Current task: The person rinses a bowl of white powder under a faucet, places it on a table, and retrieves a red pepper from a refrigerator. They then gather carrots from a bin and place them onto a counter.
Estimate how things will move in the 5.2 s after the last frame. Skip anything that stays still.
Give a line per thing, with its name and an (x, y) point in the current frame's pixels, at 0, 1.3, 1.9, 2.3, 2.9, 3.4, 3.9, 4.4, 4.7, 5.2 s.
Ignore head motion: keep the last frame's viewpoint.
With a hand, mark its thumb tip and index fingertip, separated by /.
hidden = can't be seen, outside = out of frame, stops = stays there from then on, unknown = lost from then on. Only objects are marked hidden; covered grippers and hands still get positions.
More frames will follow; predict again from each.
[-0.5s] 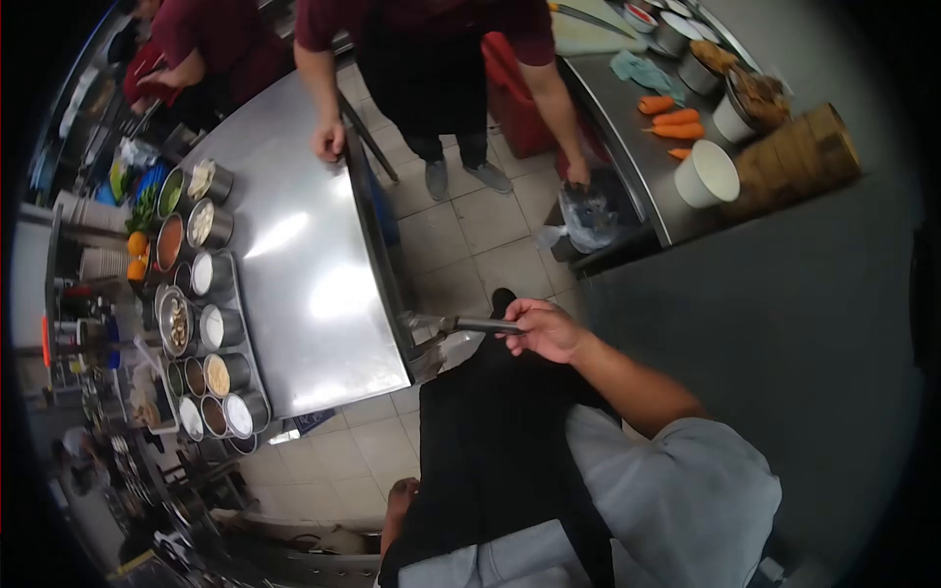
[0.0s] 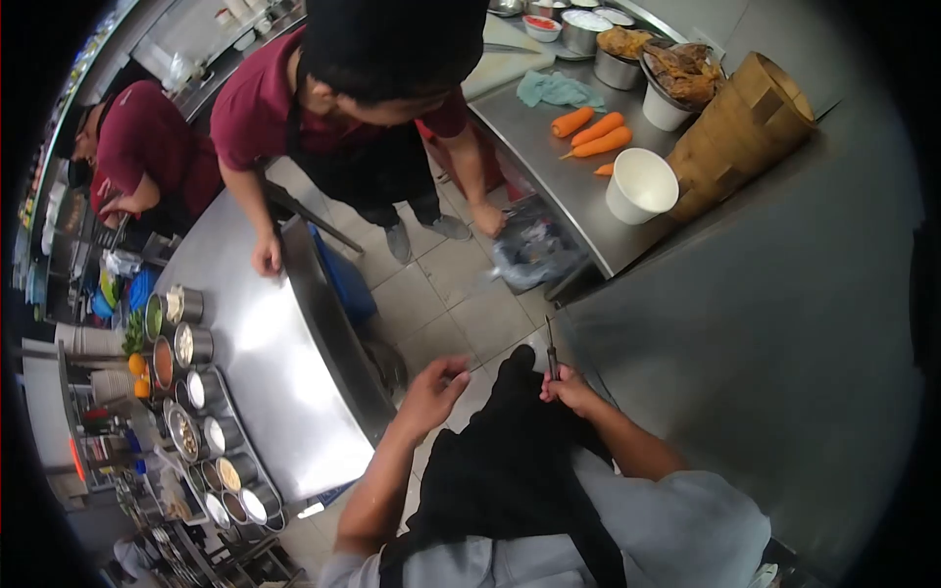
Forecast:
carrot with a thin root tip: (601, 143) (607, 140) (445, 171) (386, 282) (413, 348) (436, 472) (431, 501) (396, 540) (366, 536) (374, 539)
metal vegetable peeler: (551, 356) (566, 410) (550, 372) (544, 364) (578, 417) (606, 458) (592, 495) (412, 515) (380, 523) (389, 532)
left hand: (465, 374)/(462, 361) (593, 157)/(582, 145) (412, 160)/(431, 158) (399, 259)/(396, 266) (431, 331)/(429, 329) (453, 451)/(452, 448) (451, 484)/(449, 481) (419, 536)/(416, 530) (373, 522)/(375, 511) (396, 530)/(394, 525)
right hand: (545, 383)/(545, 374) (556, 423)/(560, 425) (544, 385)/(549, 386) (540, 380)/(545, 382) (575, 434)/(580, 436) (595, 473)/(599, 470) (577, 505)/(581, 503) (419, 538)/(424, 534) (413, 538)/(421, 516) (569, 533)/(571, 526)

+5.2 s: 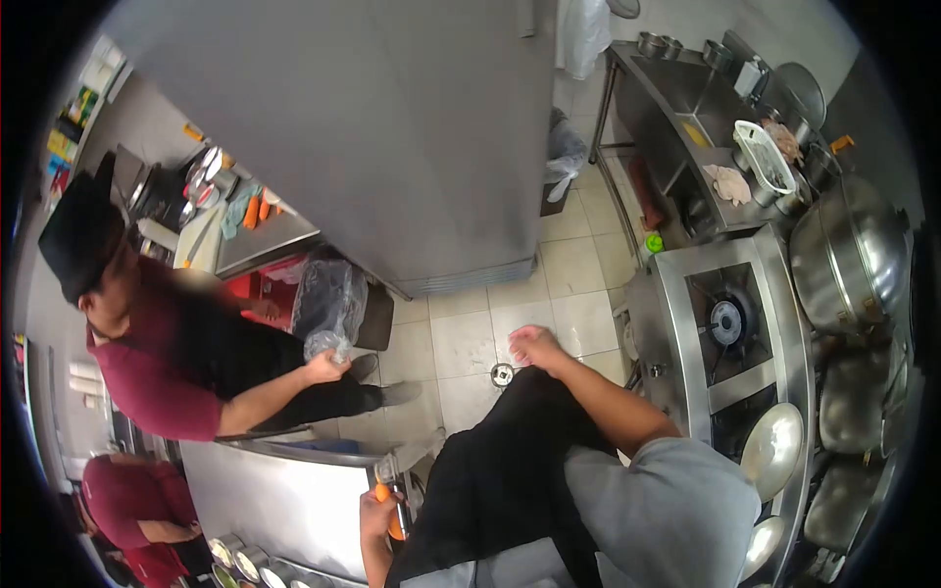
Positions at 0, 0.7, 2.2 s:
carrot with a thin root tip: (390, 512) (472, 421) (451, 520)
crumpled clear plastic bag: (328, 348) hidden (567, 243)
left hand: (399, 490)/(394, 488) (467, 371)/(460, 376) (455, 504)/(456, 504)
right hand: (514, 339)/(511, 336) (581, 170)/(578, 174) (592, 228)/(594, 229)

